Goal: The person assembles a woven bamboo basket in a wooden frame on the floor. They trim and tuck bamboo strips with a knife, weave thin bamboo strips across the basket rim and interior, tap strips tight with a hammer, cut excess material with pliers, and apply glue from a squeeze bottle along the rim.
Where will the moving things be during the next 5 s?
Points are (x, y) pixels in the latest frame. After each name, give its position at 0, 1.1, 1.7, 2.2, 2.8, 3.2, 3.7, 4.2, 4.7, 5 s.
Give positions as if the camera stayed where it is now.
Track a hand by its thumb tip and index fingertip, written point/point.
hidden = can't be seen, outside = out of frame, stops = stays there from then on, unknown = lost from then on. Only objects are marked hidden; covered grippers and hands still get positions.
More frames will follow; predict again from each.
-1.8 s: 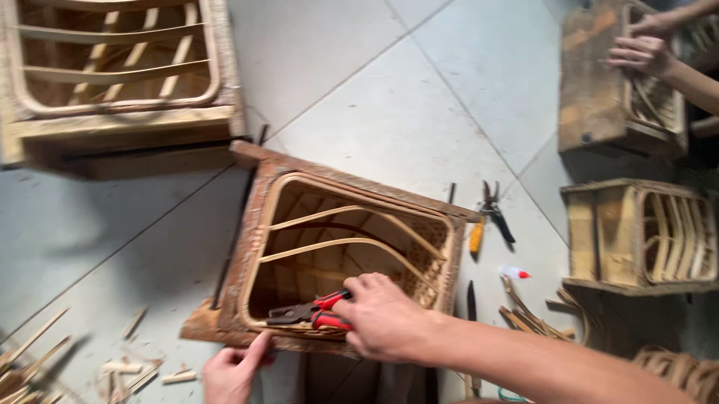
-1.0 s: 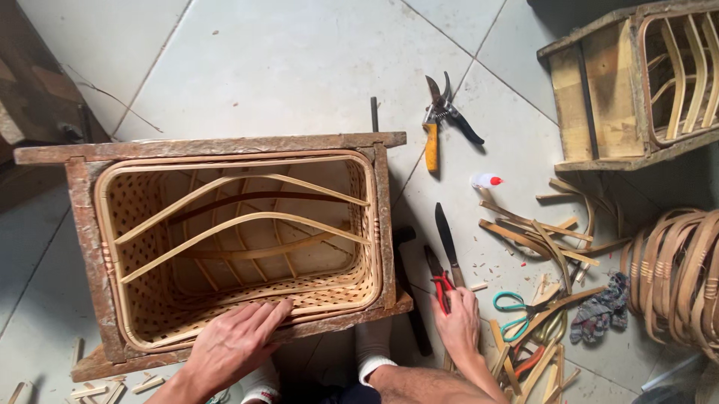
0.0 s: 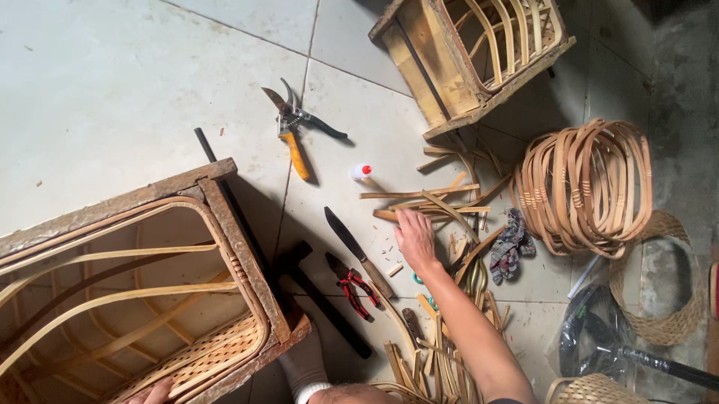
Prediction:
curved bamboo strip: (404, 215) (230, 271) (216, 271) (218, 269) (215, 260) stops
curved bamboo strip: hidden hidden hidden hidden (406, 202) (419, 212) (312, 291) (198, 286) (196, 277) (201, 294)
left hand: (175, 387)/(170, 350) outside/(199, 362) (130, 239)/(125, 201) (171, 209)/(133, 194) (158, 391)/(119, 324) outside/(151, 376) outside/(160, 378) outside/(178, 380) outside/(182, 364) (99, 238)/(121, 199)
right hand: (394, 228)/(397, 213) (226, 228)/(219, 200) (194, 230)/(192, 202) (194, 233)/(191, 207) (395, 196)/(400, 184) (399, 216)/(399, 209) (302, 191)/(291, 166) (136, 234)/(131, 201) (138, 245)/(128, 214) (132, 250)/(127, 221)

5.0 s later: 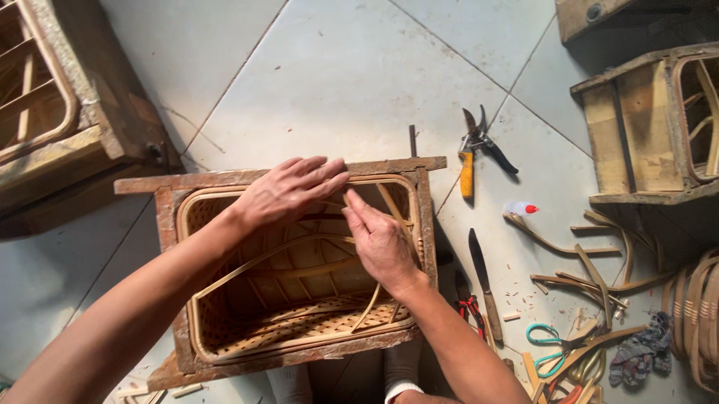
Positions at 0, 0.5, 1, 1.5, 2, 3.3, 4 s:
curved bamboo strip: (376, 269) (394, 250) stops
curved bamboo strip: hidden hidden (602, 242) (578, 240) (440, 224) (325, 276) (345, 251)
curved bamboo strip: hidden hidden hidden hidden hidden (617, 248) (592, 237)
left hand: (310, 191)/(346, 169) (284, 210)/(329, 181) (284, 302)/(292, 259) (269, 370)/(278, 330) (319, 356)/(319, 315) (247, 215)/(286, 190) (248, 352)/(253, 319)
right hand: (345, 212)/(348, 188) (321, 242)/(327, 221) (587, 250)/(592, 223) (572, 239)/(572, 229) (432, 216)/(434, 176) (294, 217)/(287, 202) (581, 243)/(578, 216)

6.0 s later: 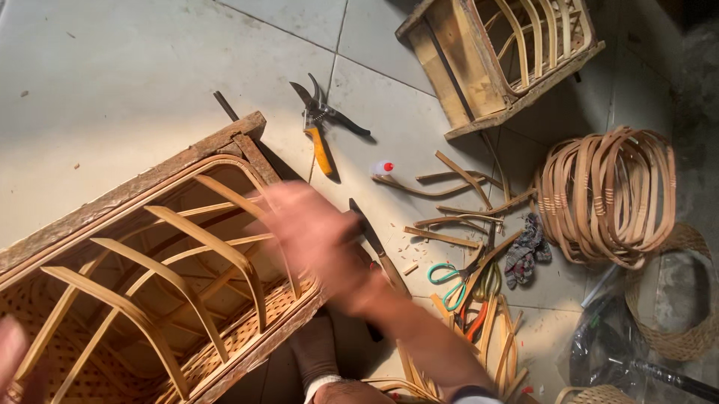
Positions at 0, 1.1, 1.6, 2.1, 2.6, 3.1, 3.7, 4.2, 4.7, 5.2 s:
curved bamboo strip: hidden (121, 312) (124, 325) (134, 336) (118, 352) (82, 329) stops
dark hammer: (371, 325) hidden hidden hidden hidden (365, 247) (384, 233) (335, 323) (257, 363) outside
left hand: (61, 338)/(43, 295) outside/(146, 398) (48, 372)/outside (26, 300)/(24, 262) (15, 325)/(13, 277) outside/(186, 402) outside/(167, 397) outside/(163, 391) outside/(35, 390) outside/(27, 388)
right hand: (280, 248)/(274, 220) (53, 289)/(40, 245) (58, 297)/(41, 258) (46, 310)/(37, 271) (54, 341)/(42, 293) (369, 270)/(367, 256) (378, 230)/(379, 231) (342, 330)/(321, 306) (269, 377)/(239, 351) outside/(47, 397)

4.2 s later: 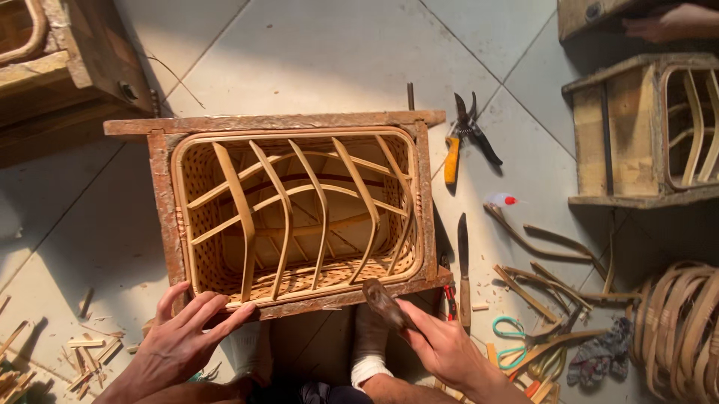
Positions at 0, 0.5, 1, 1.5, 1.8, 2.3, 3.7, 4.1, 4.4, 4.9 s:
dark hammer: (407, 322) (337, 317) (221, 275) (341, 158) (284, 152) (380, 158) (461, 275) (418, 315) (336, 314) (212, 297)
left hand: (212, 328)/(249, 298) (171, 271)/(170, 247) (142, 260)/(163, 242) (129, 141)/(127, 125) (229, 87)/(218, 119) (306, 86)/(279, 129) (229, 324)/(256, 303) (242, 324)/(253, 293) (210, 302)/(191, 265) (144, 252)/(173, 243)
right hand: (410, 331)/(401, 300) (339, 335)/(325, 300) (207, 288)/(195, 254) (326, 157)/(320, 125) (271, 155)/(262, 117) (384, 160)/(379, 127) (458, 281)/(458, 254) (420, 330)/(417, 296) (337, 330)/(327, 296) (203, 318)/(194, 277)

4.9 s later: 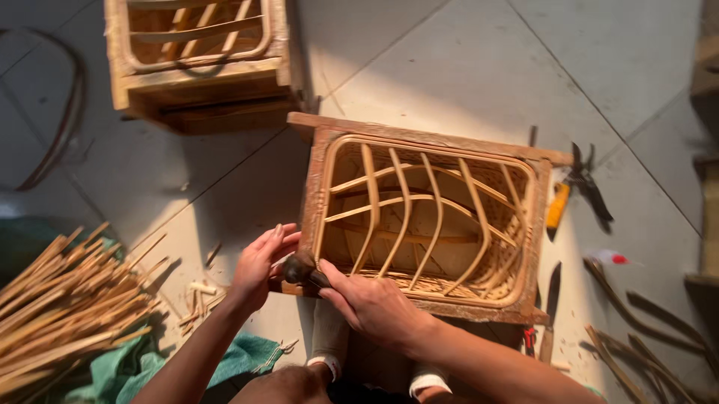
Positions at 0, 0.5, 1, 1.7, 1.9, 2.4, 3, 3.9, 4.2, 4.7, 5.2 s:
dark hammer: (326, 281) (568, 389) (493, 375) stops
glue bottle with red nozzle: (608, 257) (608, 257) (608, 257) (534, 194) (436, 162) (415, 146) (443, 152) (485, 159) (519, 164) (551, 168) (592, 187)
left hand: (275, 228)/(293, 227) (295, 272)/(280, 232) (286, 258)/(281, 224) (329, 187)/(302, 152) (342, 174)/(308, 137) (341, 175)/(311, 141) (340, 177)/(309, 141) (337, 178)/(307, 140) (335, 180)/(306, 142) (334, 183)/(303, 143) (329, 184)/(302, 145)
right hand: (324, 295)/(322, 258) (547, 392)/(569, 380) (576, 335)/(600, 333) (528, 219)/(545, 178) (440, 181)/(444, 149) (426, 167)/(424, 133) (454, 174)/(452, 140) (497, 179)/(496, 147) (525, 185)/(530, 153) (565, 189)/(561, 159) (589, 211)/(603, 182)

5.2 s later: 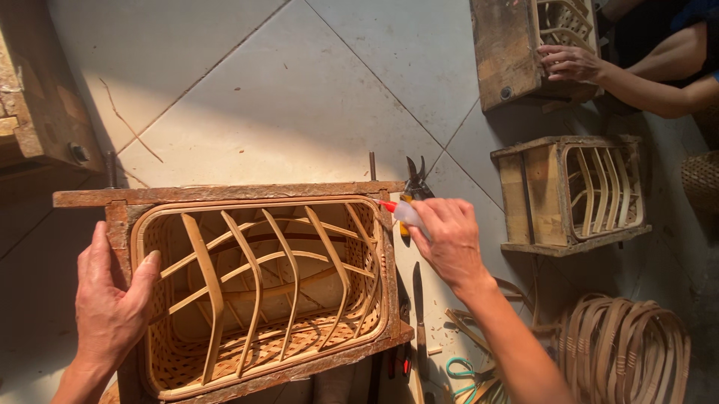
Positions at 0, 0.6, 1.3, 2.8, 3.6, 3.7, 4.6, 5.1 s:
glue bottle with red nozzle: (408, 214) (395, 270) (396, 301) (400, 378) (394, 355) (396, 356) (359, 361) (332, 363)
left hand: (154, 261)/(101, 222) (152, 263)/(103, 222) (151, 264)/(100, 224) (154, 260)/(104, 223) (126, 338)/(98, 295) (120, 356)/(90, 314) (140, 367)/(101, 326) (154, 369)/(110, 325)
right hand: (411, 231)/(415, 207) (402, 269)/(397, 277) (400, 299)/(395, 309) (403, 378)/(399, 384) (401, 371)/(400, 341) (404, 375)/(403, 344) (367, 376)/(364, 349) (336, 378)/(336, 350)

